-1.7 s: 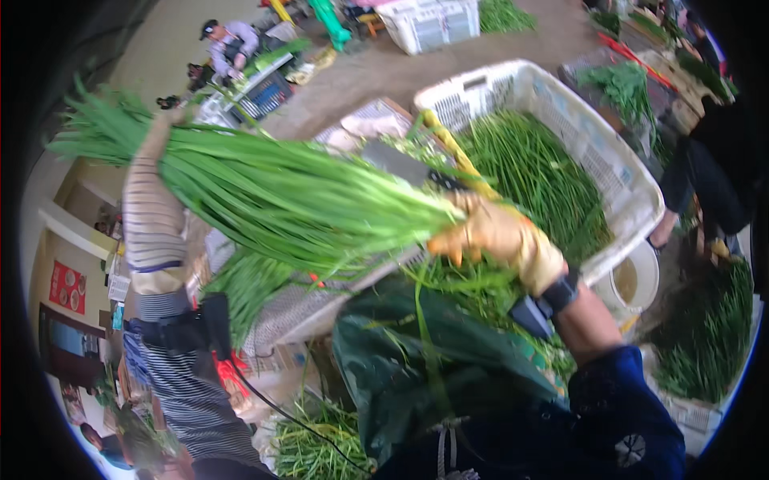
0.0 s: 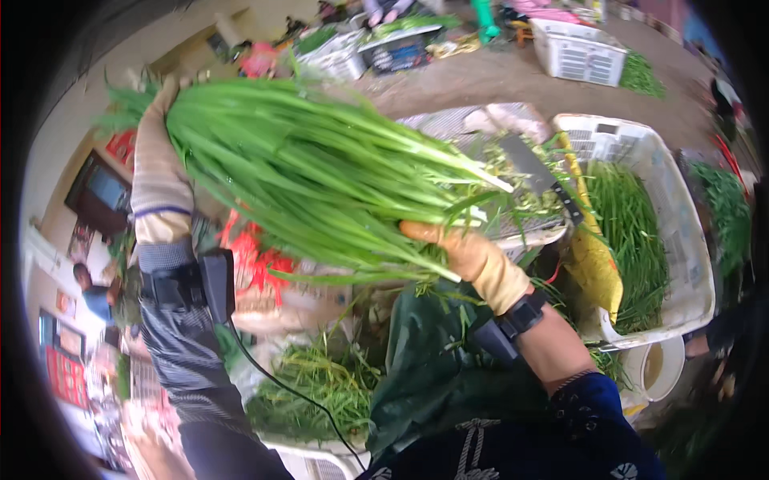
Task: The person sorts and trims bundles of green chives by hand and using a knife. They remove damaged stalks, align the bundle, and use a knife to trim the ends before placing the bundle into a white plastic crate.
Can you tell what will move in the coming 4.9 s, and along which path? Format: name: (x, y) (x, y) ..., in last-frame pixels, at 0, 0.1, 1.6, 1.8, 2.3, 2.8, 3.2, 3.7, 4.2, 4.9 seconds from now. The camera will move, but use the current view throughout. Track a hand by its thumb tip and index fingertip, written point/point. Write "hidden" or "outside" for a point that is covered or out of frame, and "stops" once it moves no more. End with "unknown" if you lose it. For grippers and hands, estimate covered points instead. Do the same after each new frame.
bunch of green chives: (300, 168) (286, 186) (138, 326) (156, 306) (155, 323) (160, 317) (178, 311) (178, 301) (174, 319) (197, 310)
left hand: (185, 79)/(195, 80) (169, 90)/(179, 92) (72, 331)/(79, 322) (76, 311)/(84, 306) (68, 319)/(73, 310) (67, 317)/(72, 309) (87, 291)/(93, 286) (95, 273)/(101, 266) (89, 306)/(98, 307) (119, 279)/(132, 280)
right hand: (425, 228)/(397, 220) (413, 223)/(382, 222) (270, 382)/(258, 344) (235, 324)/(241, 319) (275, 342)/(272, 333) (307, 358)/(303, 322) (314, 315)/(317, 312) (273, 299)/(266, 293) (346, 371)/(355, 357) (270, 278)/(264, 286)

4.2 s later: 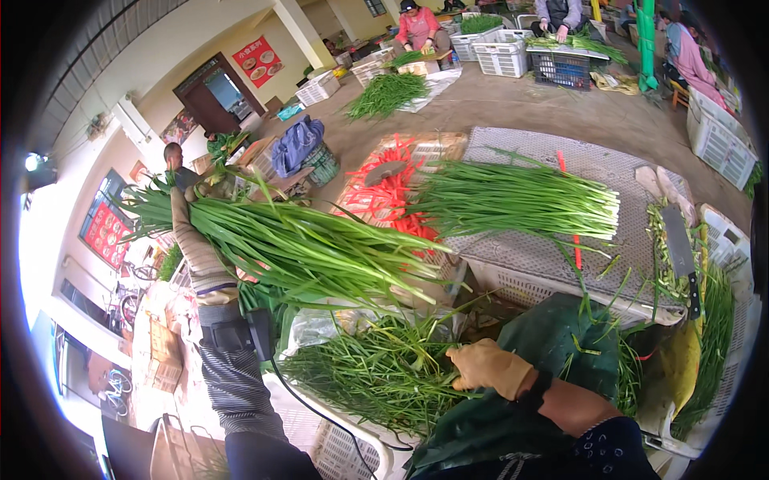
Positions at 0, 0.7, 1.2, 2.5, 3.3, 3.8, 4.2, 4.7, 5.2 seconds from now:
bunch of green chives: (288, 246) (339, 252) (289, 245) (340, 217) (390, 247) (422, 244) (461, 229) (578, 224) (594, 237)
left hand: (175, 190)/(189, 196) (237, 175)/(255, 182) (182, 197)/(196, 208) (219, 141)/(234, 154) (223, 163)/(246, 174) (251, 136)/(283, 148) (335, 98)/(365, 117) (442, 54)/(476, 77) (492, 40)/(520, 72)
right hand: (446, 369)/(459, 358) (453, 254)/(434, 258) (441, 349)/(442, 343) (444, 304)/(449, 296) (497, 317)/(479, 287) (512, 251)/(505, 243) (625, 335)/(629, 326) (634, 292)/(633, 288) (626, 312)/(623, 291)

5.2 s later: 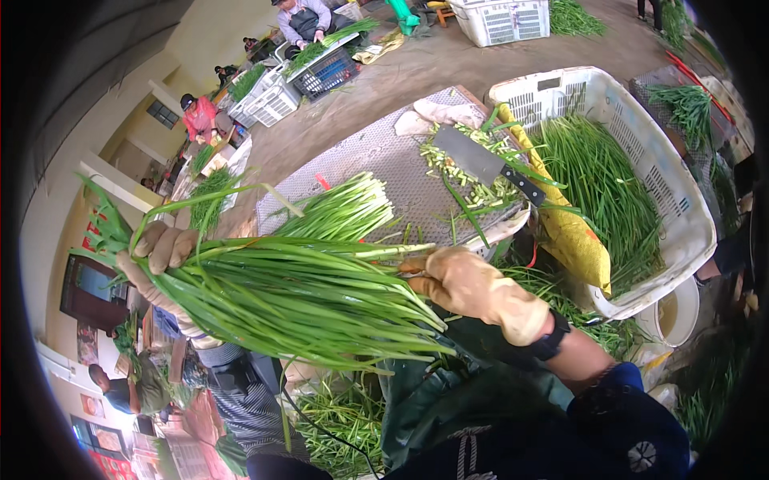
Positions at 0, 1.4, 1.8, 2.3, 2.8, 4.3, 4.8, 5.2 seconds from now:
bunch of green chives: (276, 296) (307, 292) (298, 274) (319, 181) (309, 189) (330, 193) (303, 206) (310, 205)
left hand: (118, 255)/(142, 254) (141, 221)/(160, 219) (147, 168)/(172, 170) (198, 109)/(223, 99) (189, 102)/(209, 115) (218, 91)/(235, 86) (203, 115)/(218, 117) (191, 116)/(204, 119)
right hand: (413, 291)/(405, 269) (474, 276)/(462, 289) (526, 288)/(531, 263) (481, 235)/(426, 249) (535, 309)/(535, 292) (525, 201)/(483, 203) (530, 329)/(529, 315) (456, 309)/(452, 308)

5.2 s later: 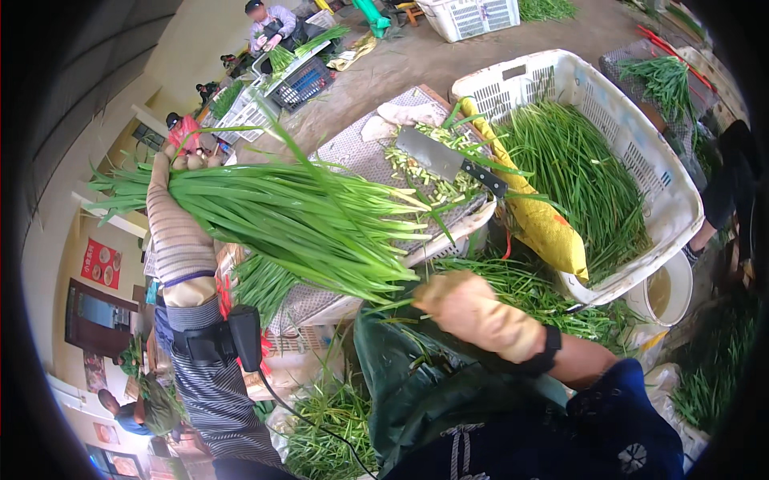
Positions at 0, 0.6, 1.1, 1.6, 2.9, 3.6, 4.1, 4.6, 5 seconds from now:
bunch of green chives: (274, 220) (276, 221) (289, 224) (289, 247) (288, 244) (277, 242) (280, 268) (277, 266) (274, 274)
left hand: (162, 152)/(174, 153) (146, 164)/(158, 171) (139, 179)/(150, 179) (149, 203)/(161, 195) (157, 199)/(169, 186) (140, 221)/(149, 206) (131, 232)/(141, 228) (144, 231)/(152, 235) (139, 235)/(147, 236)
right hand: (423, 306)/(419, 305) (449, 269)/(437, 263) (415, 264)/(404, 245) (414, 269)/(401, 261) (521, 312)/(526, 297) (522, 317)/(525, 315) (422, 288)/(409, 282) (412, 292)/(408, 268) (436, 295)/(436, 288)

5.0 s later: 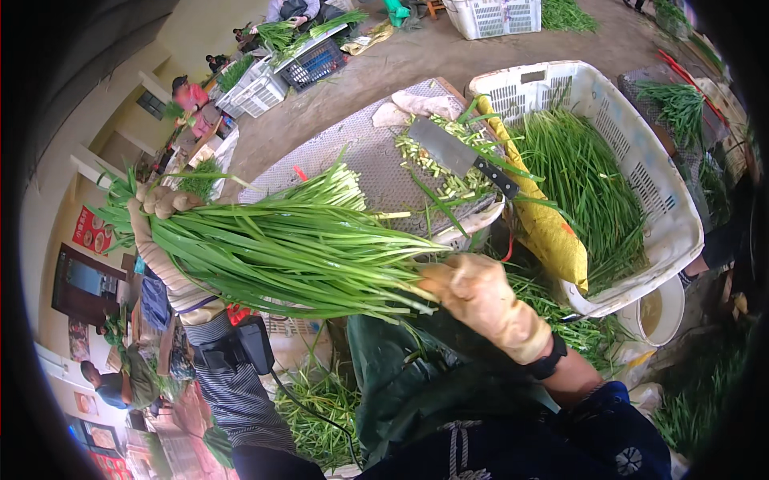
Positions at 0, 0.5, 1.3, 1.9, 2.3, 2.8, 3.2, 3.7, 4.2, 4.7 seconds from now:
bunch of green chives: (274, 256) (259, 260) (276, 247) (280, 251) (288, 252) (294, 255) (293, 254) (296, 258) stops
left hand: (132, 202)/(140, 204) (117, 213)/(123, 216) (142, 192)/(151, 191) (152, 180)/(165, 178) (169, 181)/(181, 178) (170, 181)/(182, 177) (174, 183)/(186, 177) (176, 187)/(188, 177) (181, 187)/(196, 177) (199, 180)/(218, 167)
right hand: (438, 291)/(439, 284) (413, 285)/(416, 268) (458, 308)/(459, 289) (403, 293)/(395, 285) (385, 268)/(385, 264) (419, 301)/(416, 292) (421, 310)/(420, 296) (417, 315)/(424, 306) (417, 320)/(422, 310) (399, 299)/(404, 294)

